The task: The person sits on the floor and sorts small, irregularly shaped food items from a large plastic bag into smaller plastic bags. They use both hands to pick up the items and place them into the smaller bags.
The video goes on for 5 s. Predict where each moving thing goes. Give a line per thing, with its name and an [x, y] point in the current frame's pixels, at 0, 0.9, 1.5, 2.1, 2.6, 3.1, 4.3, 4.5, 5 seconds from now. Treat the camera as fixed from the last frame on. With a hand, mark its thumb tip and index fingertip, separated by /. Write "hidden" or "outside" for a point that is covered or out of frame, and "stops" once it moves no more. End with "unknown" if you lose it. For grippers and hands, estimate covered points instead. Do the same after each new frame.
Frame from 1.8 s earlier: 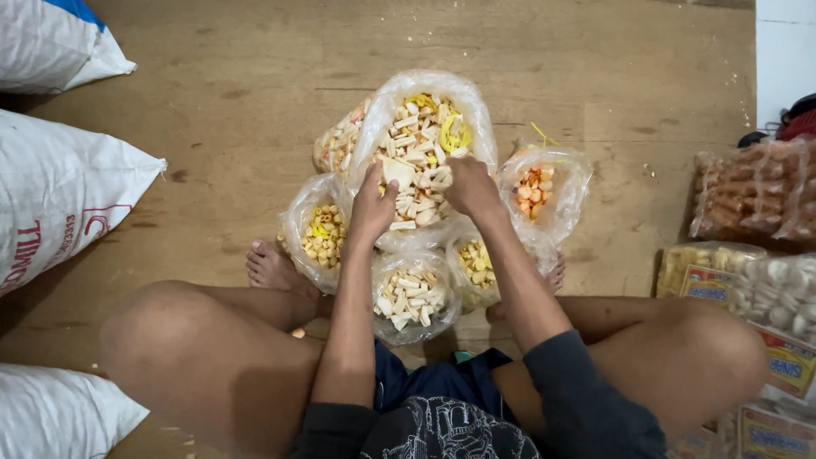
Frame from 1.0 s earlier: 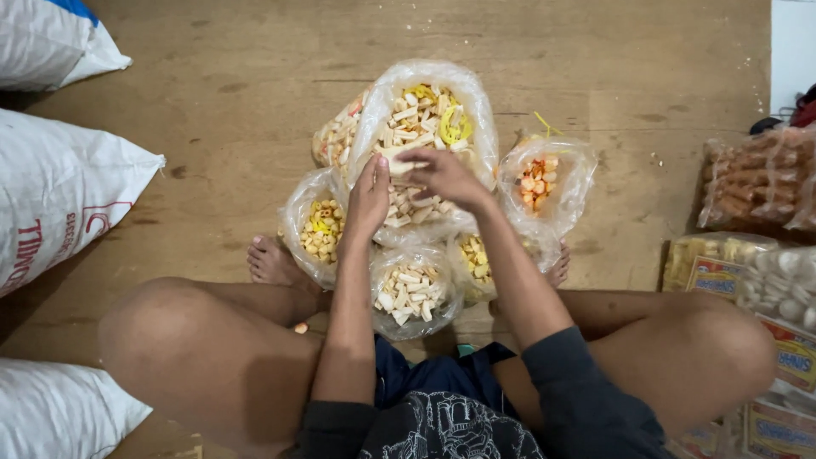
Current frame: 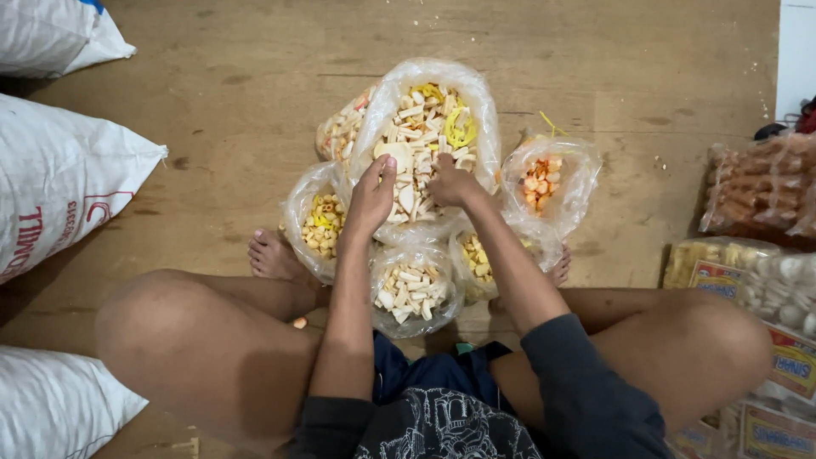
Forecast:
orange-edged cracker piece: hidden hidden hidden hidden hidden [421, 153] [423, 162] [467, 168] [538, 173]
left hand: [394, 158]/[390, 158] [398, 165]/[388, 160] [401, 168]/[391, 162] [400, 166]/[392, 161] [397, 168]/[391, 159] [412, 172]/[405, 159] [423, 173]/[415, 157] [462, 183]/[460, 161] [440, 152]/[437, 134]
right hand: [422, 188]/[434, 163] [442, 187]/[435, 181] [433, 191]/[434, 187] [429, 193]/[425, 186] [433, 184]/[433, 178] [418, 165]/[419, 147] [425, 169]/[422, 145] [474, 175]/[469, 154] [522, 180]/[524, 158]

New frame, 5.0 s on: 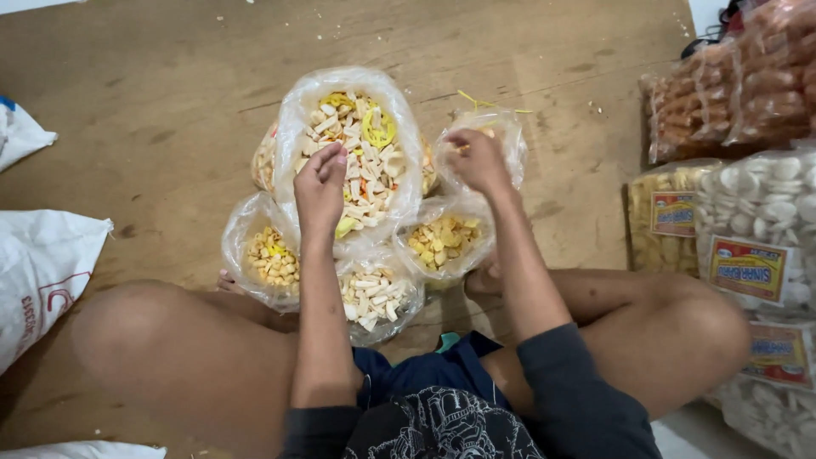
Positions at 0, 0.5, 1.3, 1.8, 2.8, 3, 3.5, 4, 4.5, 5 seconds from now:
orange-edged cracker piece: hidden hidden hidden hidden hidden hidden [368, 161] [484, 142] hidden hidden
left hand: [341, 157]/[337, 141] [319, 171]/[313, 157] [344, 173]/[337, 159] [397, 161]/[390, 147] [309, 177]/[299, 162] [308, 181]/[297, 166] [370, 167]/[346, 148] [393, 154]/[379, 137] [311, 154]/[317, 143] [302, 169]/[316, 159]
right hand: [447, 160]/[444, 139] [360, 184]/[367, 179] [364, 184]/[369, 181] [419, 162]/[415, 158] [367, 199]/[367, 191] [367, 199]/[368, 193] [375, 167]/[372, 158] [486, 146]/[488, 133] [387, 177]/[377, 159] [364, 197]/[364, 192]

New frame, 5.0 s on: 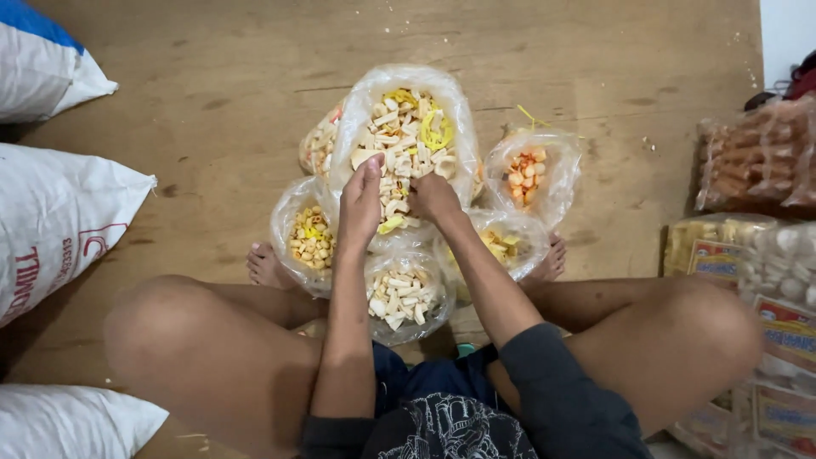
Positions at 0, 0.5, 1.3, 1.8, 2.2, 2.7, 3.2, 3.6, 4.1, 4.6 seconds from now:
orange-edged cracker piece: hidden hidden hidden [407, 183] [408, 179] [453, 176] [523, 179] hidden hidden hidden
yellow cracker strip: [389, 223] [389, 223] [389, 223] [389, 223] [389, 223] [389, 223] [389, 223] [389, 223] [389, 223] [407, 177]
left hand: [371, 162]/[383, 154] [380, 167]/[388, 164] [385, 175]/[390, 175] [391, 176]/[393, 172] [403, 186]/[405, 173] [445, 192]/[447, 182] [487, 194]/[490, 185] [414, 151]/[421, 149] [361, 167]/[365, 160] [376, 172]/[378, 165]
right hand: [408, 197]/[408, 191] [405, 206]/[402, 200] [394, 216]/[396, 207] [411, 191]/[407, 184] [408, 173]/[401, 158] [458, 185]/[455, 167] [534, 183]/[533, 160] [472, 174]/[467, 145] [401, 208]/[401, 199] [402, 201]/[411, 180]

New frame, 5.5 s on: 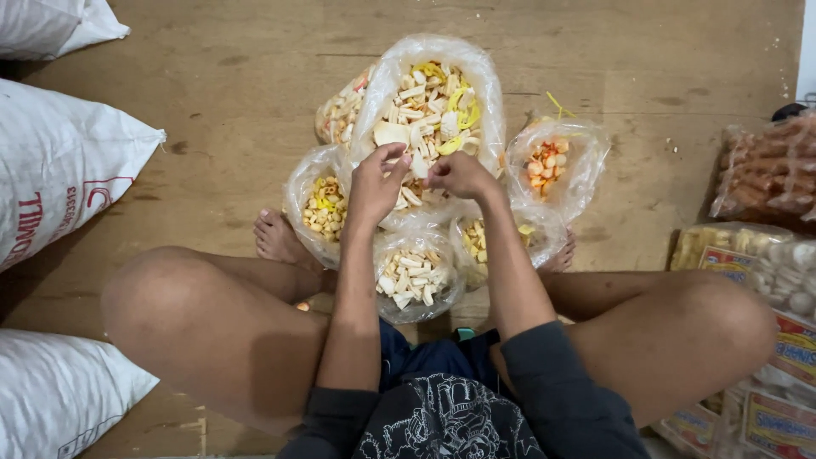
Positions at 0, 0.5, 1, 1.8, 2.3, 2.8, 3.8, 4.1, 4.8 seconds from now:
orange-edged cracker piece: [427, 182] [459, 166] [561, 165] hidden hidden hidden hidden hidden hidden
orange-edged cracker piece: hidden hidden hidden hidden [431, 174] [514, 169] hidden hidden hidden
left hand: [409, 158]/[406, 146] [450, 178]/[455, 165] [469, 167]/[473, 158] [399, 138]/[405, 133] [419, 147]/[414, 137] [528, 180]/[509, 163] [383, 134]/[394, 127] [375, 135]/[388, 130] [409, 155]/[404, 141]
right hand: [424, 187]/[425, 187] [466, 171]/[466, 167] [568, 169]/[573, 156] [411, 195]/[415, 191] [431, 178]/[429, 174] [516, 160]/[515, 154] [418, 185]/[419, 175] [418, 188]/[434, 175] [416, 173]/[420, 160]

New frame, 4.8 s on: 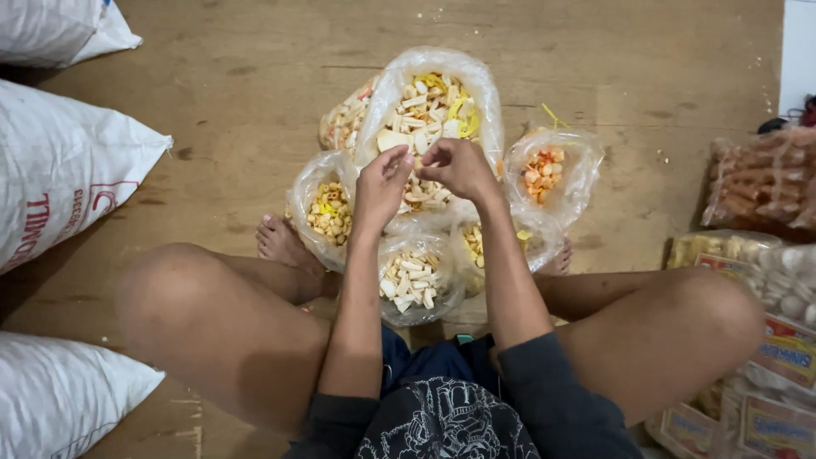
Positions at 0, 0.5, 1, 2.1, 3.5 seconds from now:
left hand: [411, 158]/[406, 145] [368, 196]/[365, 188] [383, 187]/[373, 169] [406, 174]/[416, 161] [444, 165]/[459, 143]
right hand: [418, 177]/[421, 165] [414, 185]/[414, 172] [422, 198]/[421, 193] [413, 202]/[416, 201] [554, 167]/[554, 154]

